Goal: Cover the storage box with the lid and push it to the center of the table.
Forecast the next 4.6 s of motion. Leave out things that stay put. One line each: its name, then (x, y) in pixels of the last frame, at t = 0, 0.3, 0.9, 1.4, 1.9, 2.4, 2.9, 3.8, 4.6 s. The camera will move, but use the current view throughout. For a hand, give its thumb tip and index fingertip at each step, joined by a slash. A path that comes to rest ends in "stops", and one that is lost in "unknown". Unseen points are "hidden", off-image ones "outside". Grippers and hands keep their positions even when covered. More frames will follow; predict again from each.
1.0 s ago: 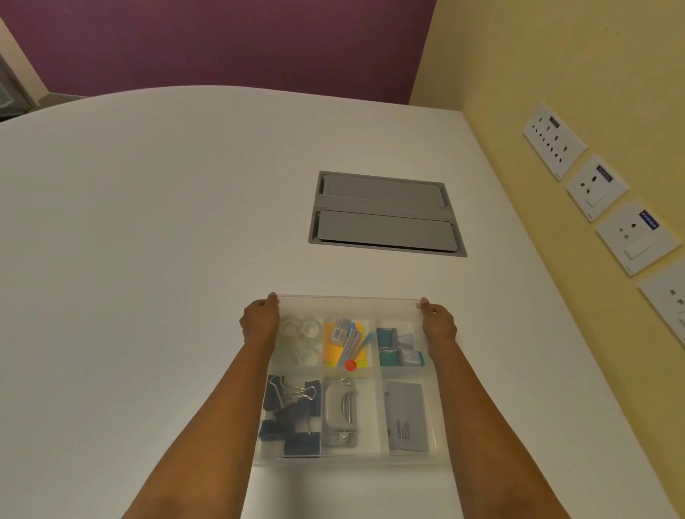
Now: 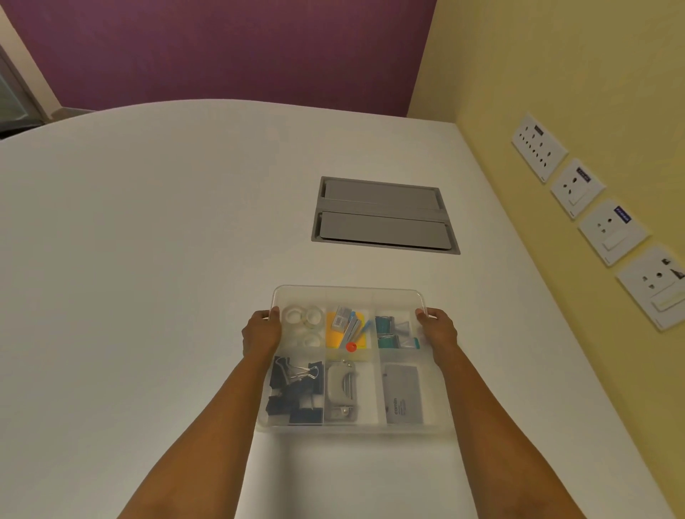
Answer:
left hand: (273, 309)/(268, 315) (266, 331)/(266, 337) (260, 368)/(266, 378) (258, 370)/(265, 379) (320, 383)/(314, 354) (358, 429)/(343, 354) (352, 389)/(340, 351) (300, 290)/(282, 276) (277, 282)/(281, 295)
right hand: (420, 309)/(425, 312) (426, 332)/(430, 336) (439, 374)/(432, 380) (440, 376)/(431, 382) (409, 379)/(417, 358) (365, 421)/(377, 362) (371, 391)/(377, 354) (411, 292)/(423, 286) (418, 287)/(420, 306)

